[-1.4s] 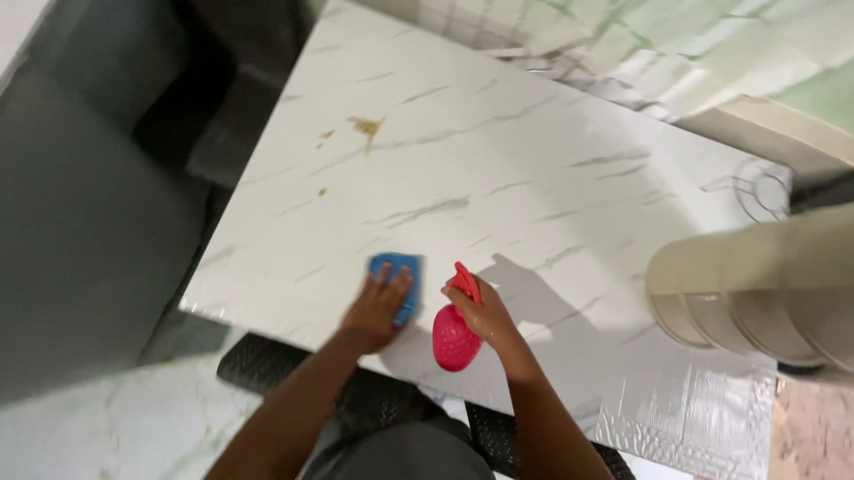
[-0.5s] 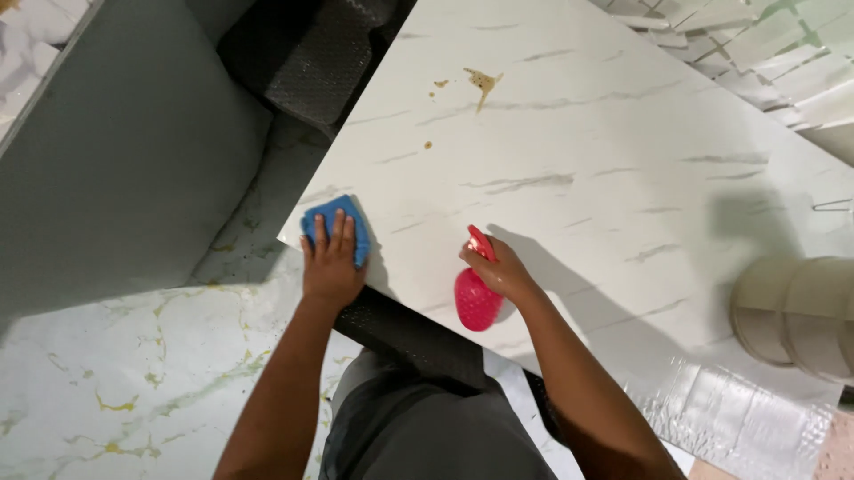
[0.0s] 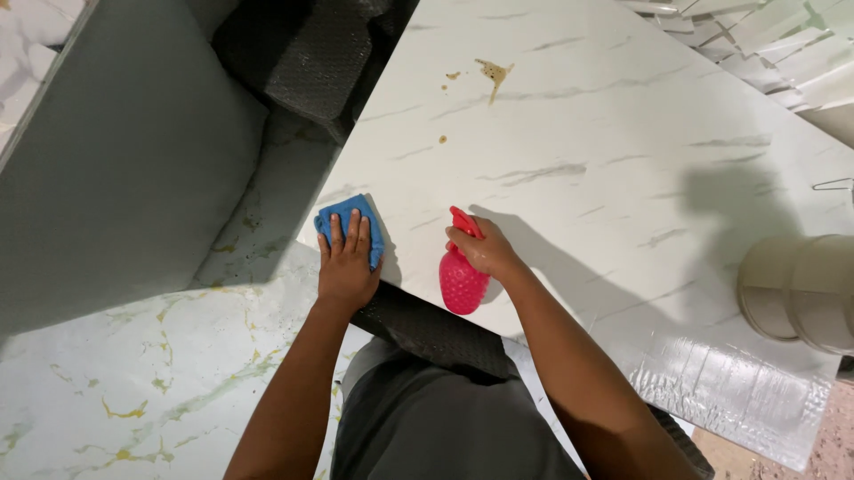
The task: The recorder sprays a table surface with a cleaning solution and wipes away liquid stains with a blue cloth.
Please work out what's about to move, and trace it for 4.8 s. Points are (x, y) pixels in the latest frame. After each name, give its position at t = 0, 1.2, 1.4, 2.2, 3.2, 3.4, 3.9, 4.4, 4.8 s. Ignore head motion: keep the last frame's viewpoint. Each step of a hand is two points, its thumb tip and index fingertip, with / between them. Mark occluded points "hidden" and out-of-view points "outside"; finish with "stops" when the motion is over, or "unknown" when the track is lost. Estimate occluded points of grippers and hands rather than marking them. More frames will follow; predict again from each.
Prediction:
blue cloth: (350, 227) (458, 248) (500, 226) (391, 233) (408, 193) (390, 201) (469, 196) (450, 86) (360, 175)
pink spray bottle with red trigger: (463, 268) (520, 269) (546, 267) (515, 239) (519, 213) (510, 209) (527, 211) (544, 214) (497, 216)
left hand: (382, 257)/(364, 217) (474, 289)/(474, 245) (515, 273)/(525, 232) (428, 263)/(410, 223) (426, 236)/(429, 192) (412, 239)/(413, 198) (479, 241)/(489, 201) (487, 130)/(468, 84) (400, 206)/(371, 165)
right hand: (448, 230)/(453, 240) (516, 231)/(520, 235) (546, 232)/(551, 231) (508, 202)/(510, 208) (513, 166)/(512, 179) (500, 163)/(501, 179) (517, 167)/(521, 179) (544, 174)/(544, 182) (489, 176)/(493, 184)

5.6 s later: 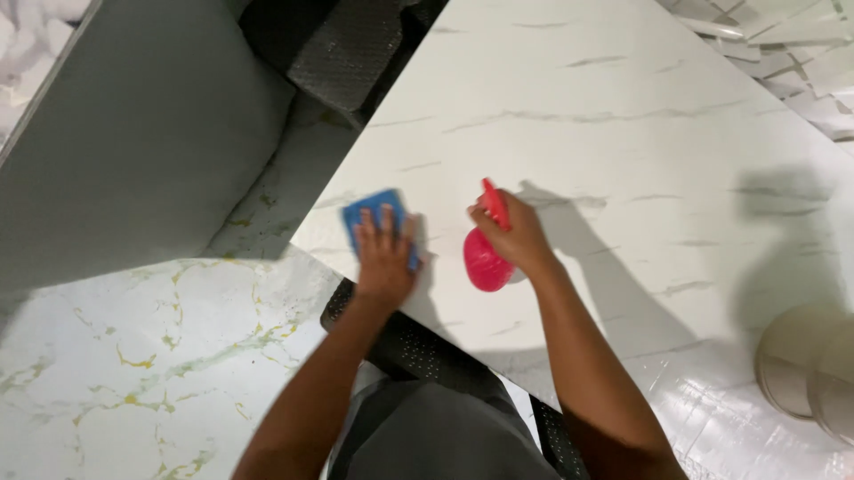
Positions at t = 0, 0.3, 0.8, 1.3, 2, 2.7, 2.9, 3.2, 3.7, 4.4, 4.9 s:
blue cloth: (378, 221) (333, 185) (327, 192) (366, 229) (495, 244) (481, 99) (419, 124) (421, 154) (538, 158) (480, 41) (389, 125)
pink spray bottle with red trigger: (488, 245) (451, 258) (437, 276) (464, 277) (540, 264) (563, 207) (550, 203) (551, 197) (591, 193) (575, 171) (514, 199)
left hand: (428, 258)/(410, 214) (373, 211)/(356, 176) (333, 192)/(327, 178) (410, 258)/(387, 220) (517, 291)/(525, 255) (509, 145)/(506, 103) (452, 163)/(441, 121) (451, 187)/(436, 148) (551, 203)/(562, 163) (504, 57)/(494, 39) (428, 157)/(402, 115)
right hand: (473, 211)/(482, 208) (422, 225)/(436, 229) (406, 244)/(424, 247) (442, 240)/(456, 247) (534, 224)/(539, 228) (564, 166)/(566, 173) (546, 161)/(549, 172) (551, 152)/(552, 167) (594, 150)/(598, 163) (574, 135)/(580, 140) (499, 161)/(508, 165)

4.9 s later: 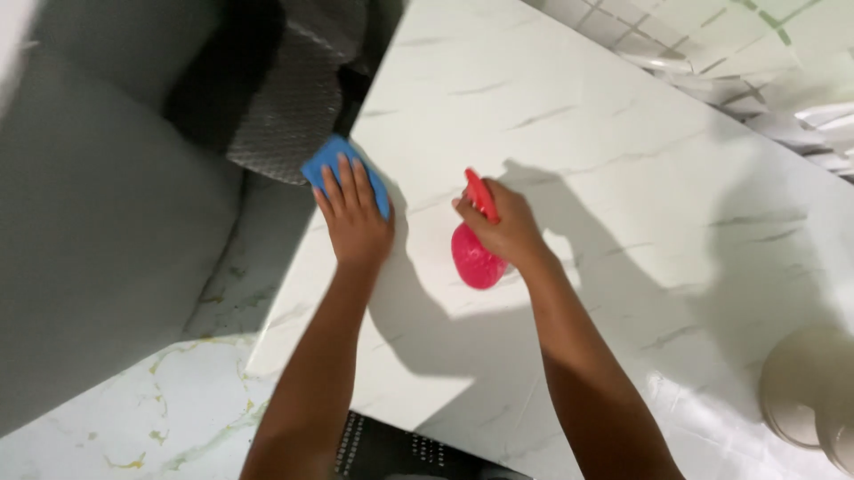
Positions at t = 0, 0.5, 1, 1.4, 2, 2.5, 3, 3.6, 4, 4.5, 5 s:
blue cloth: (342, 173) (302, 314) (352, 369) (389, 391) (524, 404) (665, 390) (350, 364) (254, 417) (463, 408) (510, 408) (558, 431)
pink spray bottle with red trigger: (479, 240) (476, 327) (505, 418) (537, 439) outside outside outside (419, 473) outside outside outside
left hand: (387, 199)/(353, 161) (352, 330)/(317, 300) (356, 371)/(344, 347) (397, 396)/(383, 370) (533, 423)/(531, 391) (701, 454)/(697, 397) (399, 383)/(370, 349) (255, 415)/(234, 401) (475, 410)/(465, 391) (522, 412)/(511, 387) (574, 461)/(575, 429)
right hand: (458, 203)/(469, 204) (442, 291)/(458, 291) (473, 381)/(485, 376) (506, 392)/(514, 388) (609, 438)/(604, 439) outside (499, 441)/(509, 428) (386, 437)/(402, 419) (504, 443)/(514, 432) (568, 450)/(567, 453) (618, 451)/(613, 454)

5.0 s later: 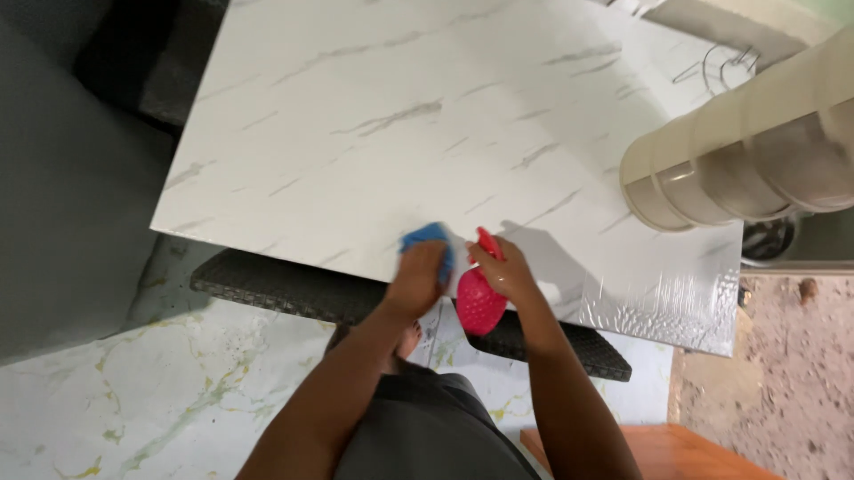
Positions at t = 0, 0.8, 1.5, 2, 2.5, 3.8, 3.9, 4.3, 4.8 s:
blue cloth: (427, 247) (315, 189) (493, 193) (285, 215) (440, 244) (486, 242) (491, 226) (404, 161) (192, 236)
pink spray bottle with red trigger: (482, 291) (487, 266) (546, 279) (483, 264) (483, 259) (521, 276) (527, 277) (499, 270) (354, 253)
left hand: (445, 267)/(438, 240) (351, 212)/(330, 179) (505, 224)/(510, 193) (330, 228)/(298, 200) (455, 283)/(456, 246) (487, 286)/(498, 265) (494, 263)/(509, 242) (432, 195)/(426, 162) (238, 248)/(206, 221)
right hand: (471, 245)/(475, 255) (476, 226)/(485, 234) (549, 237)/(559, 241) (472, 226)/(483, 228) (475, 220)/(486, 220) (515, 237)/(525, 236) (519, 241)/(531, 238) (486, 241)/(496, 236) (323, 234)/(335, 225)

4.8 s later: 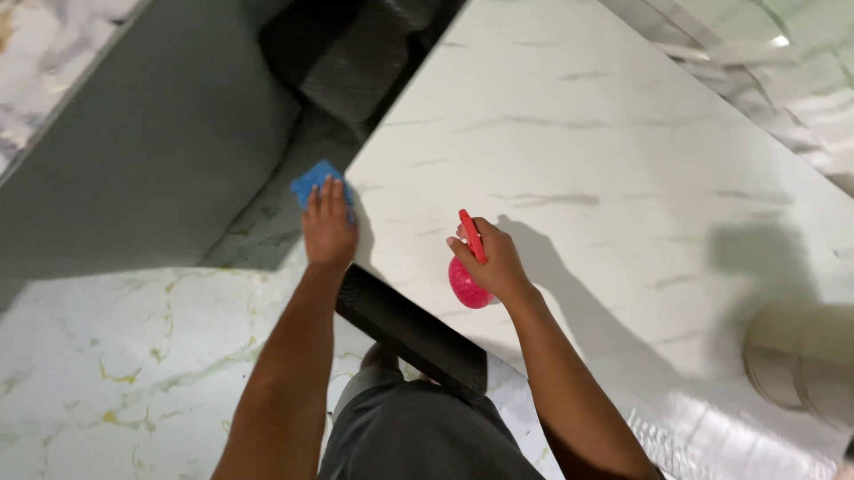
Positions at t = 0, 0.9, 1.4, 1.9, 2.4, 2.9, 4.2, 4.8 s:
blue cloth: (320, 188) (317, 256) (318, 253) (422, 267) (364, 216) (339, 259) (513, 182) (290, 275)
pink spray bottle with red trigger: (471, 269) (433, 304) (453, 314) (471, 297) (476, 281) (438, 290) (572, 343) (460, 326)
left hand: (352, 214)/(337, 179) (315, 259)/(304, 240) (315, 256)/(306, 236) (439, 294)/(437, 261) (399, 237)/(384, 204) (345, 262)/(325, 237) (533, 224)/(533, 188) (300, 277)/(277, 258)
right hand: (451, 240)/(462, 235) (398, 273)/(416, 272) (423, 277)/(442, 285) (460, 258)/(470, 259) (465, 243)/(478, 243) (418, 255)/(433, 258) (579, 303)/(582, 307) (446, 288)/(459, 289)

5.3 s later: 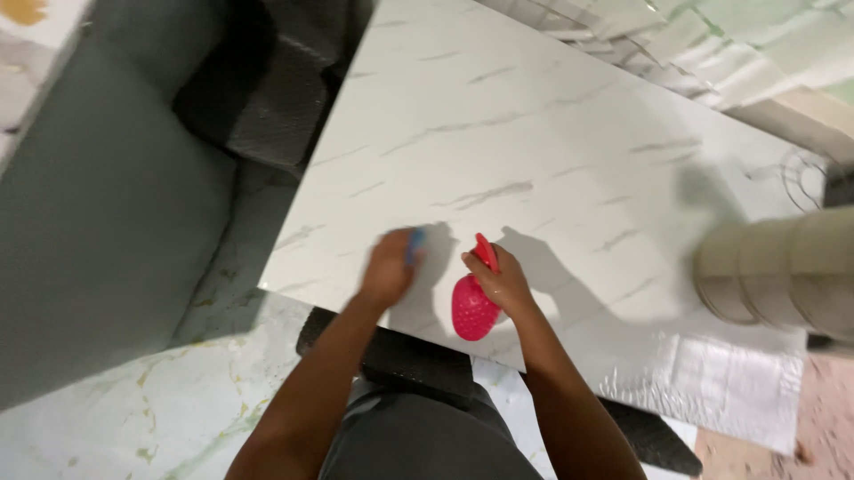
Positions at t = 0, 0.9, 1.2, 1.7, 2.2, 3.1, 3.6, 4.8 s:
blue cloth: (415, 245) (261, 251) (326, 241) (482, 257) (456, 259) (441, 210) (239, 266) (361, 228)
pink spray bottle with red trigger: (475, 296) (421, 289) (421, 292) (532, 324) (551, 315) (570, 301) (390, 295) (466, 308)
left hand: (420, 249)/(414, 232) (276, 257)/(256, 236) (332, 244)/(321, 222) (497, 292)/(501, 259) (477, 290)/(476, 257) (467, 242)/(460, 207) (251, 270)/(225, 250) (374, 246)/(373, 225)
right hand: (466, 255)/(472, 262) (397, 257)/(410, 255) (399, 258)/(413, 261) (525, 284)/(533, 292) (544, 276)/(545, 286) (573, 266)/(576, 271) (361, 267)/(371, 264) (453, 270)/(463, 272)

